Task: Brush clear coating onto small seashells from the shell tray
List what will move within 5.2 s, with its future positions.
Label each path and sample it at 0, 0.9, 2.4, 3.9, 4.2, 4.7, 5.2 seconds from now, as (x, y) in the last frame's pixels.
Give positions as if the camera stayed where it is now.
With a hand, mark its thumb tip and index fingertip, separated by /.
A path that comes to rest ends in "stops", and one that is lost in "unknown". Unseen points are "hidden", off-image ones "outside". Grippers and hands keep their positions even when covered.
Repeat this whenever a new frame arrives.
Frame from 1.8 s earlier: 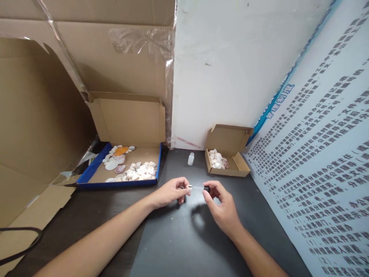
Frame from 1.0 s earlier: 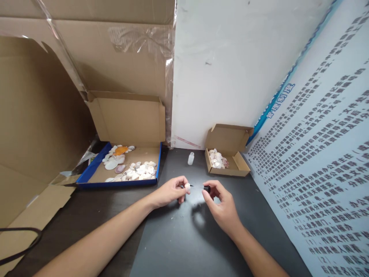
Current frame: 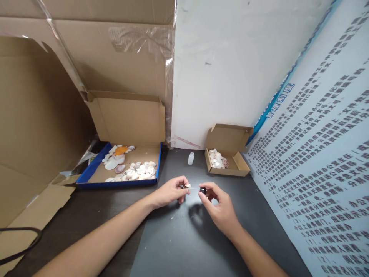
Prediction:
black cap with applicator brush: (201, 190) (208, 185) (207, 157) (207, 160) (207, 160) (212, 157) (215, 155)
small translucent coating bottle: (191, 158) (191, 158) (195, 166) stops
left hand: (193, 190)/(187, 189) (191, 189)/(187, 187) (196, 168)/(194, 168) (197, 169)/(195, 169) (199, 170)/(196, 170) (197, 170)/(195, 170) (196, 169)/(192, 168)
right hand: (202, 193)/(200, 188) (208, 187)/(206, 185) (207, 159)/(206, 156) (206, 161)/(204, 160) (206, 160)/(204, 160) (210, 156)/(208, 157) (213, 153)/(213, 155)

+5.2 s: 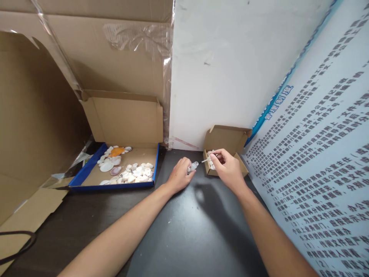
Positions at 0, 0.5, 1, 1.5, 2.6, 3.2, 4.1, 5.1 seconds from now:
black cap with applicator brush: (213, 157) (213, 158) (211, 159) (209, 172) (201, 190) stops
left hand: (194, 170)/(190, 170) (194, 171)/(191, 171) (189, 166)/(187, 166) (188, 168)/(184, 166) (186, 192)/(180, 195) (187, 194)/(181, 197) stops
right hand: (211, 155)/(211, 157) (210, 155)/(210, 157) (212, 156)/(211, 157) (211, 169)/(211, 170) (201, 194)/(198, 189) stops

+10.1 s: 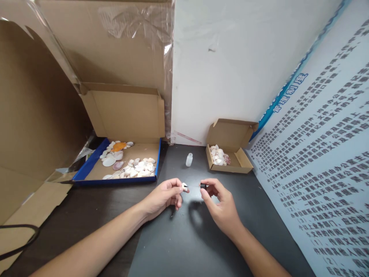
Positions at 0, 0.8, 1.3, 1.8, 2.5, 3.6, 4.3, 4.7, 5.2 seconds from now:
right hand: (204, 190)/(202, 184) (205, 189)/(203, 184) (204, 190)/(202, 186) (203, 191)/(202, 188) (205, 190)/(205, 188) (205, 189)/(208, 190) stops

